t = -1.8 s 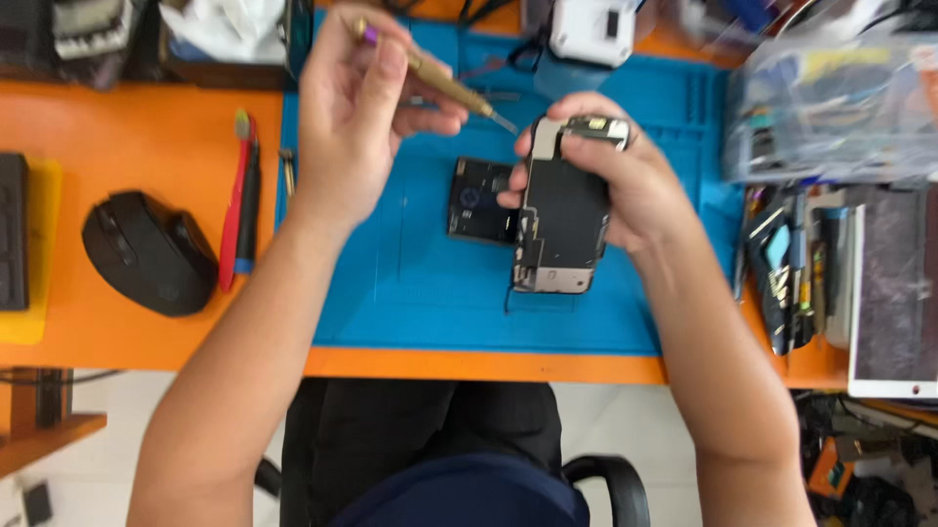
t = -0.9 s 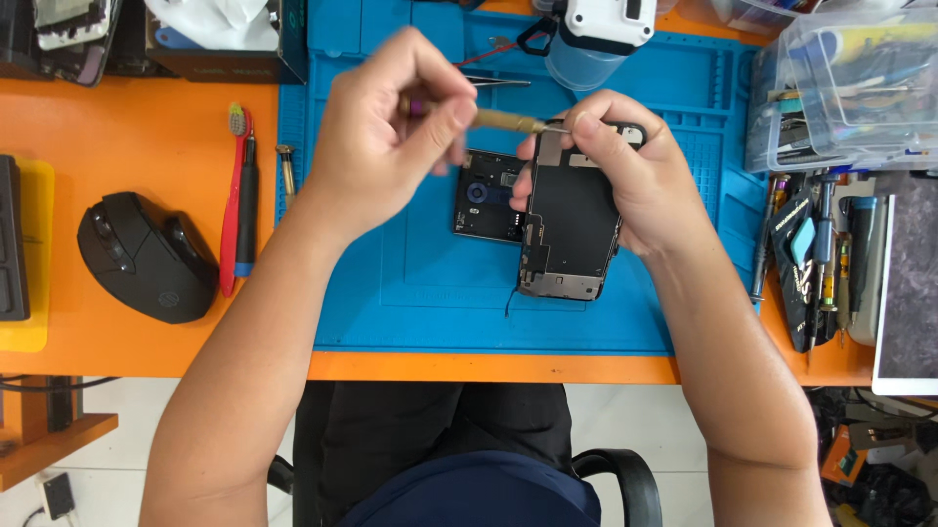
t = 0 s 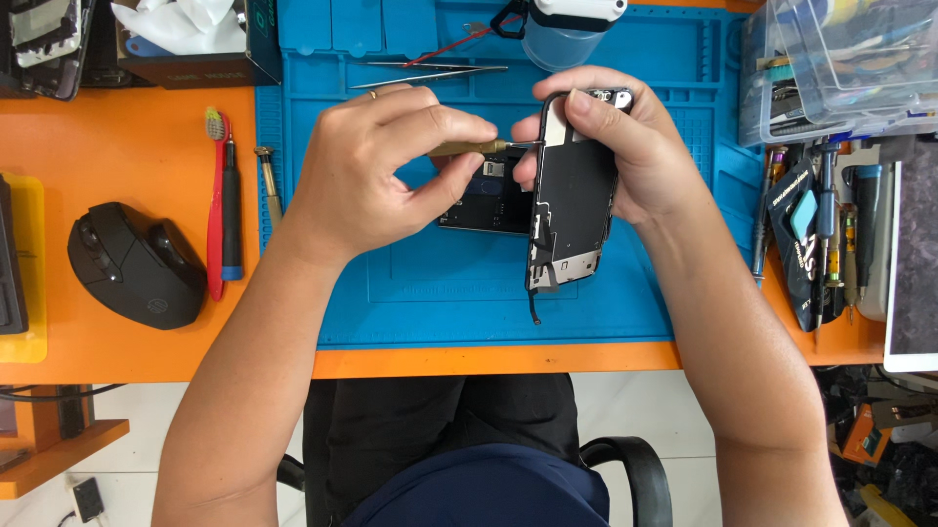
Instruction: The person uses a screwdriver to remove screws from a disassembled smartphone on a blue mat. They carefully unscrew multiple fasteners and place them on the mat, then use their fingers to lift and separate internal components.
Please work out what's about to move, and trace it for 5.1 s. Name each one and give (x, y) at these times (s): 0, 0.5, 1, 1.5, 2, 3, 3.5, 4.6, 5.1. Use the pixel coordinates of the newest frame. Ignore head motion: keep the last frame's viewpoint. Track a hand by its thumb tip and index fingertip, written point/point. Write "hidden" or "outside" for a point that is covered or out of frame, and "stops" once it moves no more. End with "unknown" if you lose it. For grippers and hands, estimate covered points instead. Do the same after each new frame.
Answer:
gold precision screwdriver: (457, 148) (458, 146) (460, 146) (491, 162) (479, 157) (451, 154) (451, 154) (443, 166) (443, 164)
smartphone display assembly: (576, 190) (575, 188) (575, 189) (585, 206) (579, 196) (573, 190) (568, 190) (555, 199) (559, 200)
left hand: (481, 151)/(491, 146) (481, 151)/(491, 146) (482, 154)/(490, 145) (484, 167)/(505, 160) (488, 163)/(503, 154) (477, 158)/(482, 156) (471, 155)/(482, 156) (467, 170)/(473, 161) (471, 178)/(468, 159)
right hand: (572, 108)/(540, 100) (569, 105)/(539, 99) (568, 108)/(538, 101) (596, 128)/(563, 118) (578, 117)/(549, 109) (542, 130)/(538, 108) (536, 142)/(535, 108) (513, 154)/(519, 122) (516, 153)/(525, 119)

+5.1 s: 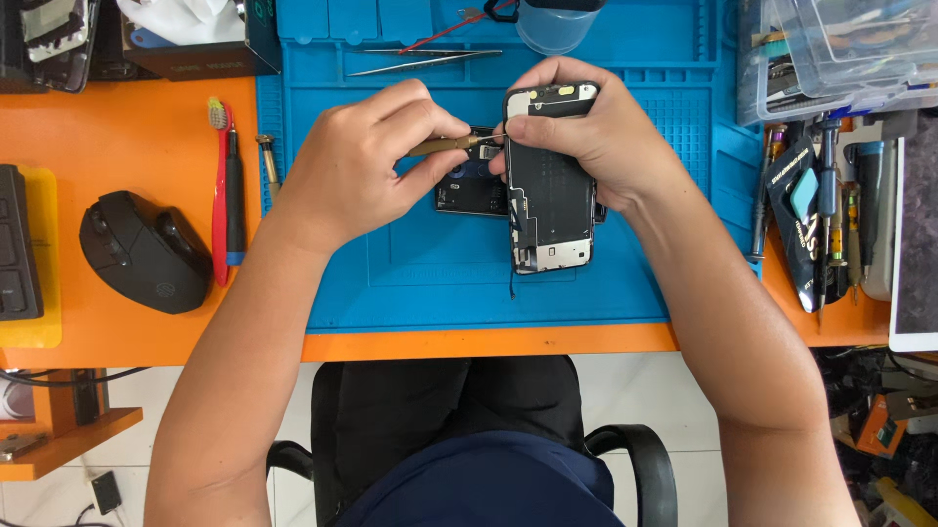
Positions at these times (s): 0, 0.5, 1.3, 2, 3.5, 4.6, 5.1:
gold precision screwdriver: (437, 145) (433, 151) (435, 150) hidden (436, 143) hidden (473, 139)
smartphone display assembly: (553, 179) (550, 180) (548, 179) (555, 169) (516, 106) stops
left hand: (465, 159)/(461, 140) (467, 173)/(472, 120) (463, 163)/(472, 147) (382, 125)/(419, 99) (468, 156)/(486, 124) (450, 146)/(476, 130) (433, 138)/(438, 155)
right hand: (508, 133)/(518, 99) (508, 139)/(513, 104) (507, 133)/(512, 102) (525, 113)/(527, 88) (515, 117)/(492, 93) (505, 113)/(503, 83) (498, 131)/(505, 89)

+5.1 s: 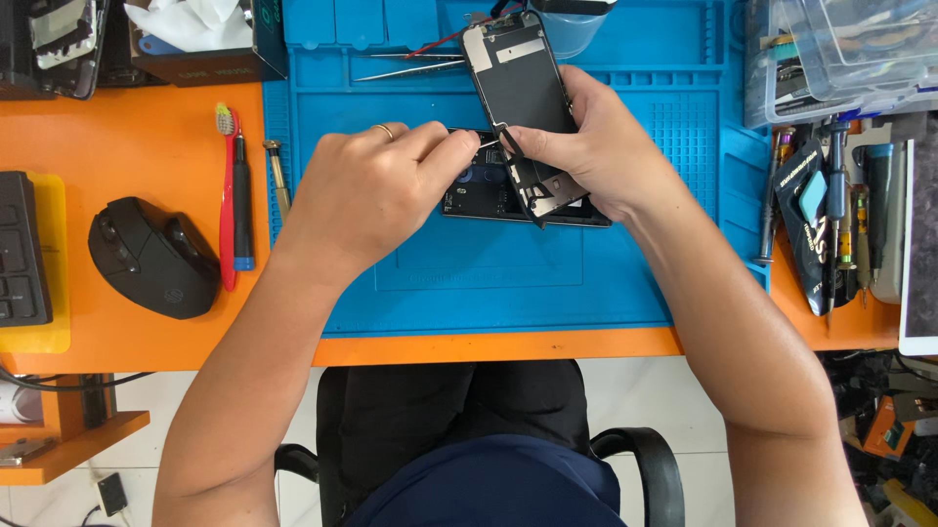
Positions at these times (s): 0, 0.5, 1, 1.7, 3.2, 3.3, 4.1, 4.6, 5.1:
gold precision screwdriver: (481, 145) (473, 152) (456, 153) (434, 147) (489, 192) (494, 197) (478, 194) (489, 197) (481, 197)
left hand: (441, 144)/(446, 161) (461, 163)/(454, 159) (458, 164)/(454, 164) (435, 156)/(447, 145) (485, 204)/(482, 196) (489, 206)/(485, 201) (466, 172)/(464, 207) (467, 193)/(457, 203) (466, 199)/(480, 182)
right hand: (505, 136)/(512, 94) (503, 141)/(511, 92) (505, 140)/(510, 90) (503, 134)/(512, 94) (507, 134)/(499, 114) (507, 135)/(499, 114) (506, 130)/(508, 107) stops

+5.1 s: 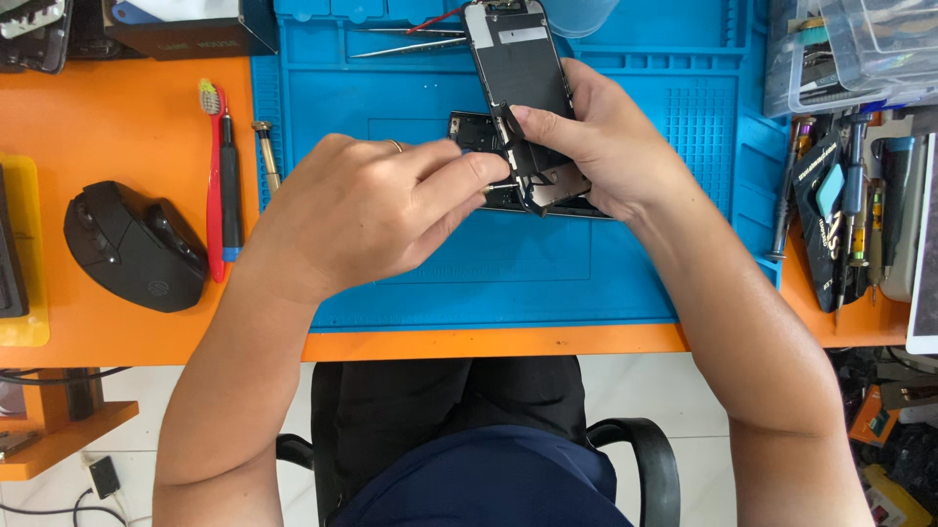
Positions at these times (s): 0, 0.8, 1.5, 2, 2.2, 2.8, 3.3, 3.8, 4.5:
gold precision screwdriver: (490, 187) (469, 186) (409, 134) (366, 96) (467, 126) (498, 145) (498, 139) (498, 135) (508, 132)
smartphone display assembly: (528, 102) (531, 97) (548, 126) (601, 152) (594, 192) (587, 186) (582, 181) stops
left hand: (473, 190)/(488, 171) (465, 189)/(479, 182) (385, 110)/(407, 85) (395, 95)/(399, 88) (473, 144)/(465, 132) (494, 155)/(489, 150) (490, 146)/(489, 147) (488, 138)/(484, 146) (479, 121)/(489, 135)
right hand: (512, 118)/(513, 90) (515, 115)/(514, 86) (580, 147)/(588, 80) (638, 115)/(627, 83) (578, 135)/(569, 116) (550, 132)/(555, 103) (547, 128)/(549, 97) (549, 121)/(549, 92) (537, 124)/(553, 88)

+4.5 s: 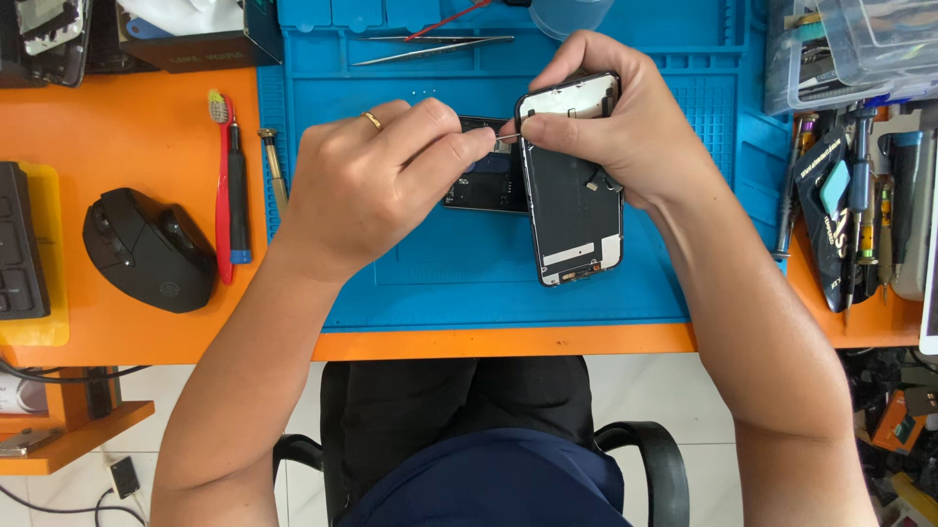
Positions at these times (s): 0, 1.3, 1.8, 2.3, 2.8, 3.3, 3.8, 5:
gold precision screwdriver: (498, 138) (463, 143) (439, 133) (372, 108) (379, 108) (389, 108) (408, 104) (468, 132)
smartphone display assembly: (572, 179) (562, 181) (567, 176) (565, 178) (565, 178) (559, 180) (510, 130) (536, 116)
left hand: (470, 128)/(480, 141) (462, 150)/(476, 131) (435, 134)/(461, 127) (363, 113)/(388, 102) (367, 127)/(397, 96) (450, 121)/(425, 137) (475, 119)/(460, 139) (465, 139)/(462, 127)
right hand: (528, 129)/(544, 93) (517, 129)/(531, 97) (523, 113)/(538, 87) (520, 115)/(535, 89) (522, 112)/(536, 87) (525, 109)/(535, 86) (493, 162)/(496, 82) (508, 130)/(532, 58)

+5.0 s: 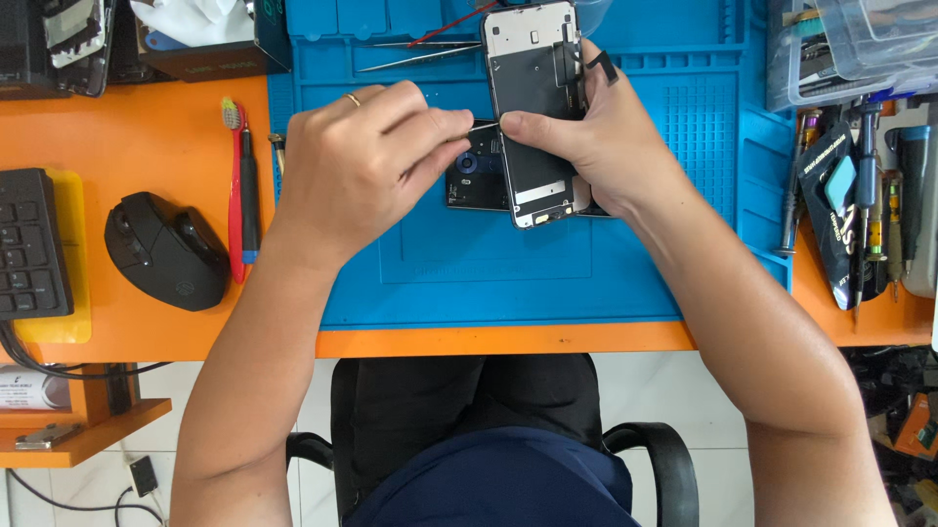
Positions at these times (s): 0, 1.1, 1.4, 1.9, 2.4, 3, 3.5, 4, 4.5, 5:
gold precision screwdriver: (469, 130) (459, 143) (457, 146) (448, 147) (369, 110) (371, 103) (374, 97) (391, 98) (445, 146) (327, 59)
smartphone display assembly: (536, 114) (540, 124) (537, 126) (538, 125) (534, 125) (535, 126) (535, 123) (480, 117) (489, 85) (475, 104)
left hand: (467, 136)/(463, 125) (465, 152)/(473, 138) (452, 146)/(470, 130) (467, 165)/(476, 133) (375, 116)/(398, 104) (363, 127)/(392, 104) (370, 104)/(394, 88) (444, 103)/(423, 141) (478, 151)/(467, 131) (384, 59)/(387, 59)
right hand: (508, 128)/(533, 58) (510, 133)/(537, 74) (504, 140)/(529, 75) (507, 135)/(533, 75) (506, 138)/(528, 69) (509, 136)/(526, 72) (513, 126)/(526, 69) (495, 173)/(478, 98) (513, 147)/(484, 104) (502, 180)/(484, 110)

